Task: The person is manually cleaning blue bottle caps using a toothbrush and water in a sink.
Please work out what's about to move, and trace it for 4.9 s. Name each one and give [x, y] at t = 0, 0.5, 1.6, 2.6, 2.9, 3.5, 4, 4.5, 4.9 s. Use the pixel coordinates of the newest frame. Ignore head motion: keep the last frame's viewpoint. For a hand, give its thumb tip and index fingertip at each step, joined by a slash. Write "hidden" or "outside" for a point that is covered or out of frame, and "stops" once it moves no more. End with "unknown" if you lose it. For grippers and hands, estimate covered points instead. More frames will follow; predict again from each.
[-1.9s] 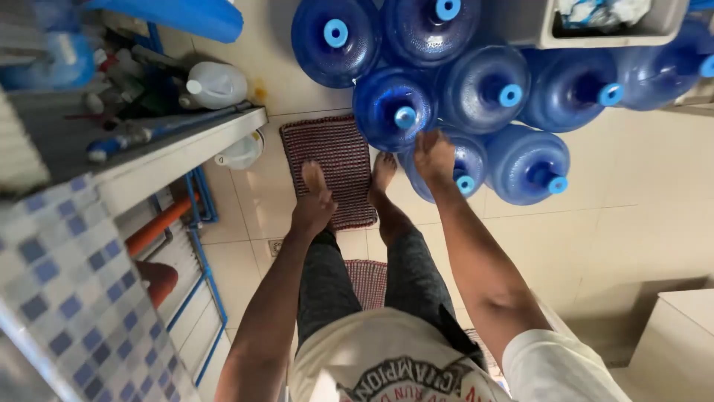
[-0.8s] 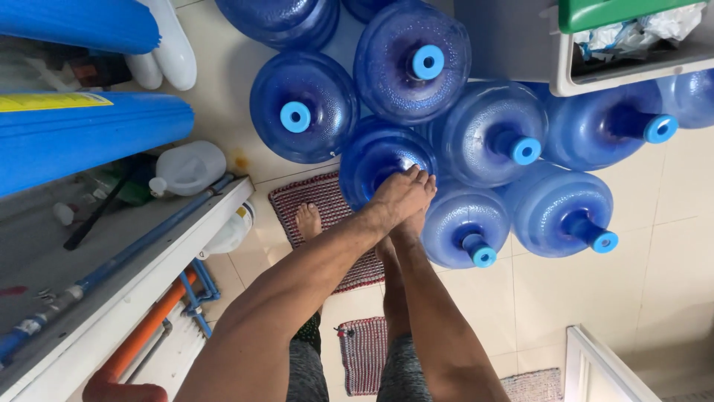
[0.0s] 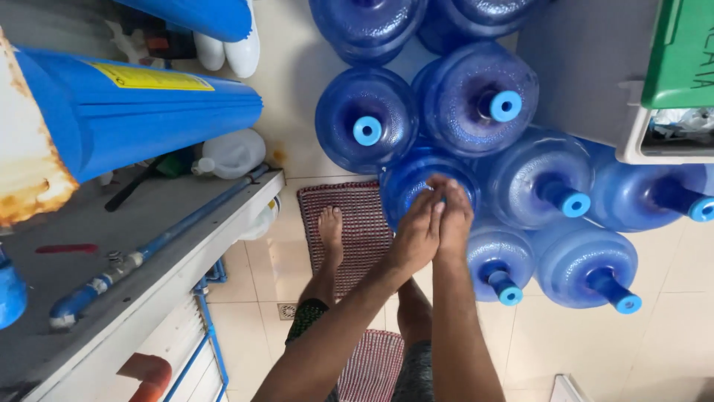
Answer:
blue bottle cap: [367, 131] [375, 120] [432, 150] hidden hidden hidden hidden hidden hidden
blue bottle cap: [505, 106] [505, 106] [505, 106] hidden hidden [485, 149] hidden hidden hidden
left hand: [439, 202]/[446, 181] [376, 156]/[390, 122] [436, 156]/[420, 143] [522, 104]/[535, 89] [531, 106]/[532, 103] [507, 122]/[475, 119] outside outside [368, 5]/outside
right hand: [452, 182]/[432, 178] [380, 162]/[402, 105] [455, 128]/[430, 123] [495, 126]/[514, 112] [495, 124]/[514, 101] [525, 123]/[486, 112] [392, 41]/[413, 28] [379, 13]/outside [374, 17]/outside

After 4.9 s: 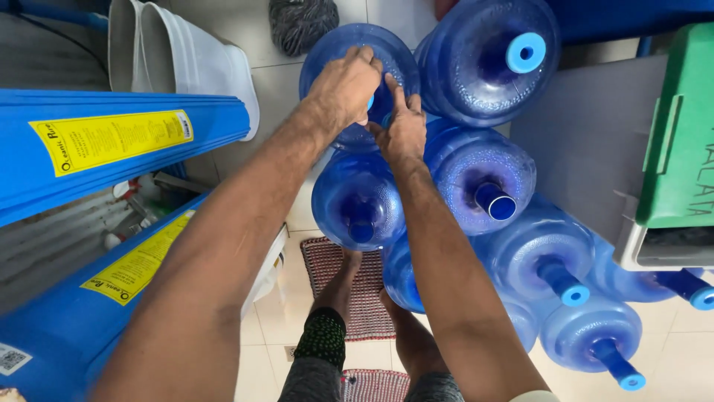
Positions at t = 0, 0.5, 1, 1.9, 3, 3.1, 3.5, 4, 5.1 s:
blue bottle cap: [368, 102] [373, 106] [487, 136] hidden hidden hidden hidden hidden hidden
blue bottle cap: [525, 53] [525, 53] [525, 53] hidden [479, 374] [471, 391] outside [490, 369] [498, 367]
blue bottle cap: [517, 378] [517, 378] [517, 378] [517, 378] [517, 378] [517, 378] [517, 378] [513, 349] [540, 374]
left hand: [363, 124]/[370, 68] [394, 117]/[369, 99] [498, 114]/[483, 102] [513, 89]/[531, 57] [499, 367]/[499, 358] [498, 386]/[495, 377] outside/[464, 400] [487, 374]/[490, 358] [510, 377]/[502, 358]
right hand: [368, 129]/[390, 76] [389, 121]/[402, 75] [478, 134]/[481, 124] [478, 131]/[528, 85] [496, 383]/[506, 337] outside/[499, 357] outside/[489, 401] [498, 365]/[527, 343] [538, 377]/[557, 393]

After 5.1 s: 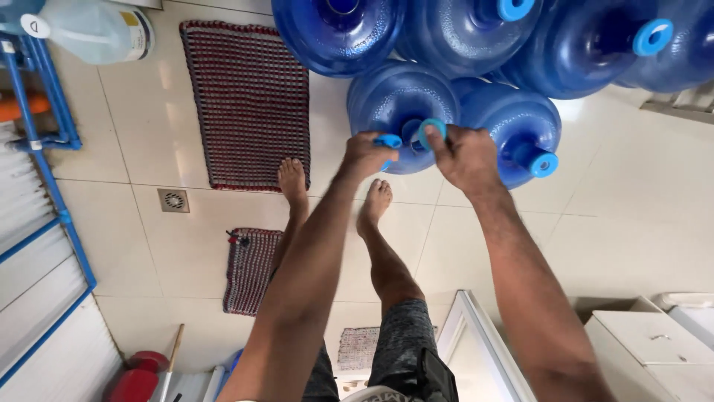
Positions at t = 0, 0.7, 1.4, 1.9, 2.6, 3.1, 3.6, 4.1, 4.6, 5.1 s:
blue bottle cap: [387, 142] outside hidden hidden hidden hidden hidden hidden hidden hidden
blue bottle cap: [432, 132] outside hidden hidden hidden hidden hidden hidden hidden hidden
blue bottle cap: [543, 164] [543, 164] [543, 164] [543, 164] [519, 154] [524, 158] [518, 158] [519, 160] [521, 161] [526, 160]
left hand: [399, 157]/[394, 144] outside outside [290, 157]/[283, 155] [473, 156]/[498, 126] [478, 152]/[502, 127] [473, 155]/[500, 126] [473, 160]/[497, 130] stops
right hand: [429, 129]/[447, 154] outside [345, 223]/[355, 228] [511, 193]/[533, 203] [509, 158]/[532, 164] [514, 165]/[541, 136] [505, 172]/[528, 146] [505, 174]/[531, 148] [506, 173]/[535, 149] [513, 168]/[538, 168]

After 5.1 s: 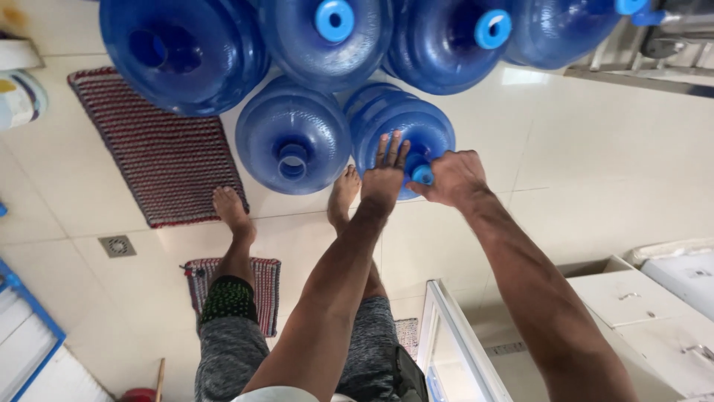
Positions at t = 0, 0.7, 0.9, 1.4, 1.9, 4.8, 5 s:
blue bottle cap: [423, 174] [351, 181] hidden hidden hidden hidden hidden
blue bottle cap: [334, 19] [334, 19] [334, 19] [326, 17] [332, 19] [455, 77] [507, 132]
blue bottle cap: [493, 29] [493, 29] [493, 29] [493, 29] [493, 29] [493, 74] [499, 104]
left hand: [396, 175]/[406, 143] [353, 152]/[358, 158] [316, 114]/[305, 99] [307, 68]/[296, 21] [335, 82]/[302, 24] [470, 81]/[457, 62] [541, 100]/[522, 90]
right hand: [407, 186]/[438, 179] [342, 200]/[359, 180] [330, 91]/[369, 100] [306, 43]/[349, 14] [317, 44]/[361, 22] [504, 67]/[537, 75] [534, 95]/[531, 99]

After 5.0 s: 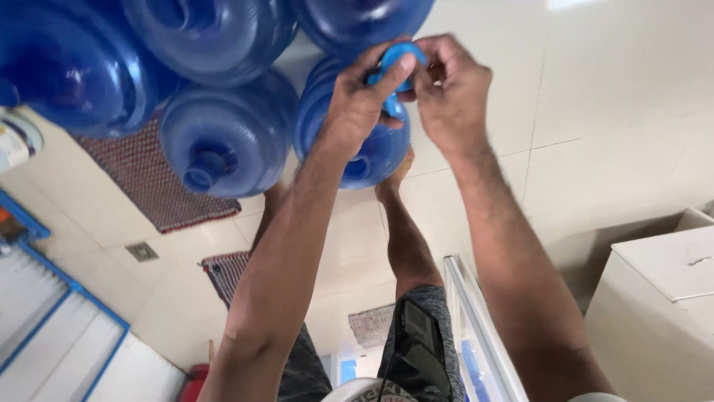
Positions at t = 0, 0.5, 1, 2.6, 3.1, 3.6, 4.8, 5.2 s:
blue bottle cap: [403, 61] outside outside [229, 397] outside outside outside hidden
left hand: [408, 54]/[408, 41] outside outside outside/[209, 396] outside outside outside outside
right hand: [408, 48]/[411, 53] outside outside outside unknown

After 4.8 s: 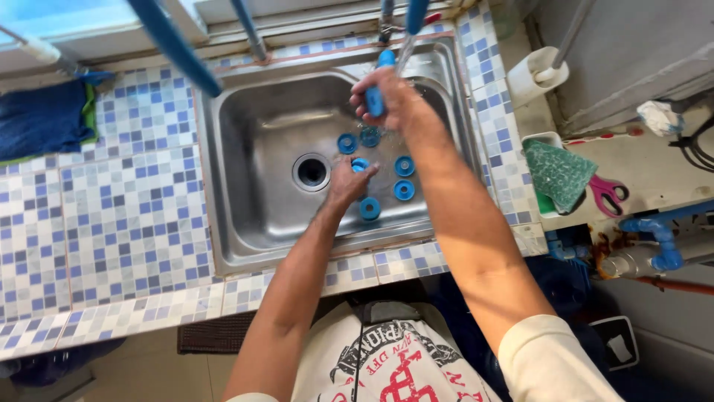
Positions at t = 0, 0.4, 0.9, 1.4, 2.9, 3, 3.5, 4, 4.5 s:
toothbrush: hidden hidden [587, 151] hidden hidden hidden [419, 145] [380, 159] [368, 150]
blue bottle cap: hidden hidden [390, 131] [342, 144] [328, 115] [354, 116] [376, 134] [356, 145] [345, 143]
left hand: [379, 166]/[355, 157] [355, 118]/[363, 138] [435, 100]/[427, 106] [346, 160]/[341, 155] [347, 111]/[335, 102] [357, 96]/[362, 100] [361, 113]/[389, 119] [337, 129]/[364, 127] [329, 123]/[356, 125]
right hand: [361, 87]/[357, 93] [390, 111]/[393, 100] [598, 167]/[597, 175] [588, 148]/[593, 156] [364, 66]/[361, 78] [372, 69]/[371, 86] [426, 159]/[421, 147] [386, 166]/[378, 159] [386, 171]/[369, 148]

